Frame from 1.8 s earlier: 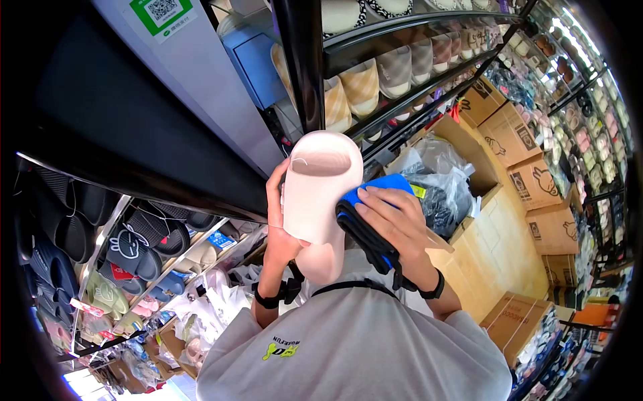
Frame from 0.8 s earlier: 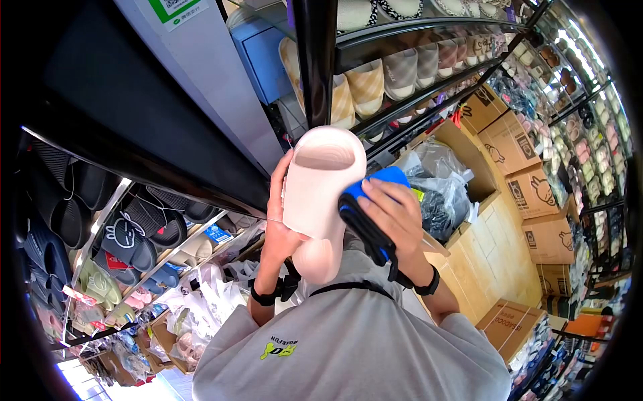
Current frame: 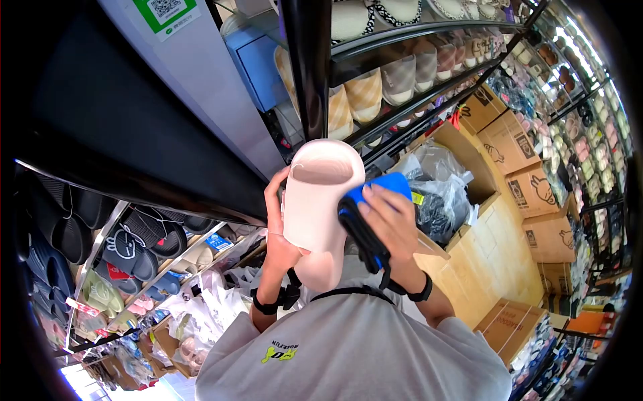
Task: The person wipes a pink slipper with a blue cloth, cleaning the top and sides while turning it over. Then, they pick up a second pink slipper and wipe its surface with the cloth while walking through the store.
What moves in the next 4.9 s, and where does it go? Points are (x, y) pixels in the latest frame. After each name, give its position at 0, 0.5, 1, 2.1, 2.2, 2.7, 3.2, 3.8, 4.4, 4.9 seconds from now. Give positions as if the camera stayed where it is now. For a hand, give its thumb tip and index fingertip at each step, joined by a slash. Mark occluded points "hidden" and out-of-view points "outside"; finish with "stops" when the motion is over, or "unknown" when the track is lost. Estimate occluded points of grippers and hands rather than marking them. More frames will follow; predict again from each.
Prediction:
blue and black cloth: (374, 218) (368, 219) (363, 225) (366, 219) (364, 221) (361, 231) (362, 225) (362, 216) (355, 234) (358, 236)
left hand: (326, 244)/(280, 165) (324, 236)/(279, 165) (317, 252)/(284, 159) (335, 244)/(282, 170) (334, 242)/(283, 169) (328, 241)/(280, 163) (326, 238)/(283, 157) (323, 238)/(283, 159) (316, 220)/(280, 163) (325, 228)/(279, 162)
right hand: (360, 225)/(360, 200) (356, 226)/(353, 202) (346, 238)/(342, 220) (347, 232)/(346, 208) (345, 234)/(346, 211) (347, 242)/(337, 227) (346, 236)/(342, 215) (347, 228)/(343, 208) (338, 248)/(330, 239) (339, 251)/(332, 239)

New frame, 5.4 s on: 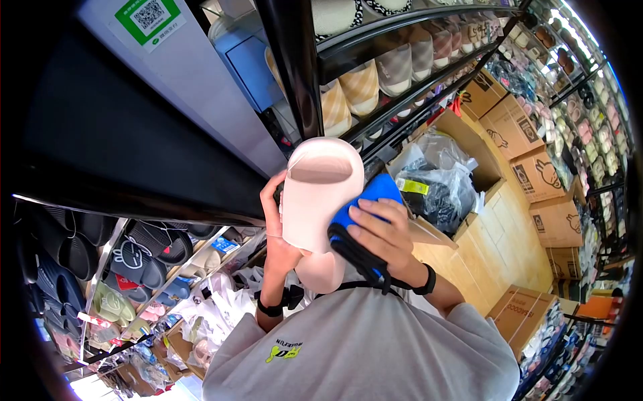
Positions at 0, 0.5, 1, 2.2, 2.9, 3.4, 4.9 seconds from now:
blue and black cloth: (367, 227) (373, 215) (374, 213) (374, 216) (376, 214) (373, 223) (378, 215)
left hand: (323, 221)/(286, 171) (331, 226)/(280, 173) (335, 231)/(278, 173) (331, 222)/(281, 167) (338, 224)/(279, 163) (331, 216)/(276, 161) (343, 244)/(280, 161)
right hand: (352, 238)/(346, 223) (360, 228)/(357, 208) (365, 226)/(361, 206) (361, 230)/(357, 206) (365, 224)/(364, 198) (359, 237)/(354, 215) (371, 228)/(364, 201)

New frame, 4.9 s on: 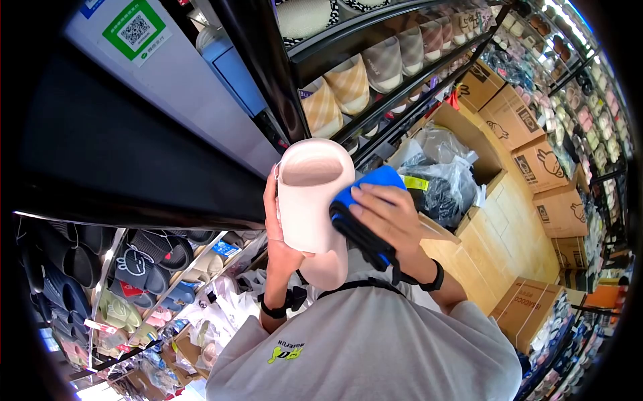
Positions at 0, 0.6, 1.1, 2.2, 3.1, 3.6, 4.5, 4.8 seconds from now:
pink slipper: (311, 210) (313, 209) (313, 210) (316, 225) (311, 219) (313, 218) (320, 218) (320, 222)
blue and black cloth: (368, 215) (368, 216) (370, 219) (374, 237) (370, 238) (374, 237) (378, 238) (379, 234)
left hand: (333, 245)/(270, 165) (336, 246)/(269, 167) (330, 235)/(267, 168) (316, 252)/(276, 176) (300, 248)/(273, 174) (314, 222)/(279, 171) (318, 223)/(284, 169) (297, 224)/(289, 171)
right hand: (361, 228)/(352, 201) (361, 228)/(354, 200) (360, 232)/(356, 202) (365, 246)/(359, 220) (356, 253)/(348, 231) (360, 248)/(354, 227) (368, 249)/(361, 225) (369, 245)/(367, 219)

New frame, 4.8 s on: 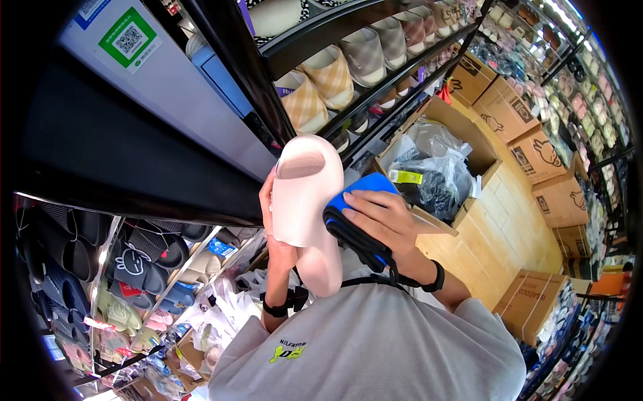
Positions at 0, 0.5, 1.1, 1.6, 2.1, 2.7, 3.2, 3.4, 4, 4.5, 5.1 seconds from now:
blue and black cloth: (362, 219) (364, 215) (364, 221) (370, 209) (364, 215) (359, 207) (357, 204) (357, 204) (357, 203) (354, 204) (354, 199)
left hand: (280, 210)/(276, 165) (297, 224)/(274, 168) (306, 222)/(279, 167) (319, 210)/(268, 169) (312, 217)/(273, 171) (305, 229)/(271, 167) (311, 228)/(266, 168) (306, 226)/(267, 168) (314, 228)/(267, 169) stops
right hand: (354, 231)/(348, 202) (360, 223)/(350, 195) (355, 233)/(344, 210) (363, 221)/(356, 191) (360, 225)/(348, 200) (353, 214)/(344, 185) (350, 214)/(342, 186) (350, 213)/(341, 183) (349, 211)/(342, 181) (348, 211)/(340, 181) (348, 205)/(339, 178)

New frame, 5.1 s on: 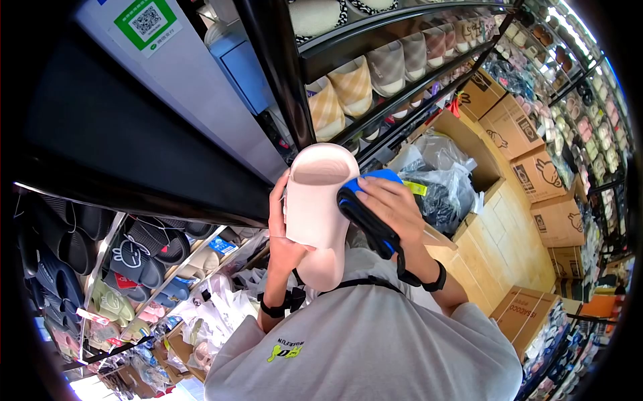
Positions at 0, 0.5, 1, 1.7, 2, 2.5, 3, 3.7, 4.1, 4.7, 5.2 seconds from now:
blue and black cloth: (371, 212) (366, 214) (368, 216) (370, 212) (369, 213) (370, 220) (371, 223) (370, 223) (368, 225) (367, 224) (364, 222)
left hand: (332, 240)/(283, 170) (330, 234)/(281, 169) (330, 245)/(285, 172) (335, 240)/(285, 168) (333, 236)/(273, 174) (328, 223)/(277, 172) (324, 235)/(283, 170) (320, 241)/(282, 171) (324, 226)/(282, 168) (312, 239)/(279, 173) (323, 233)/(286, 175)
right hand: (363, 216)/(358, 189) (361, 227)/(352, 201) (359, 227)/(354, 199) (363, 221)/(356, 194) (363, 225)/(355, 199) (363, 230)/(354, 205) (364, 232)/(356, 207) (363, 234)/(354, 207) (362, 234)/(352, 211) (358, 235)/(350, 211) (360, 231)/(350, 203)

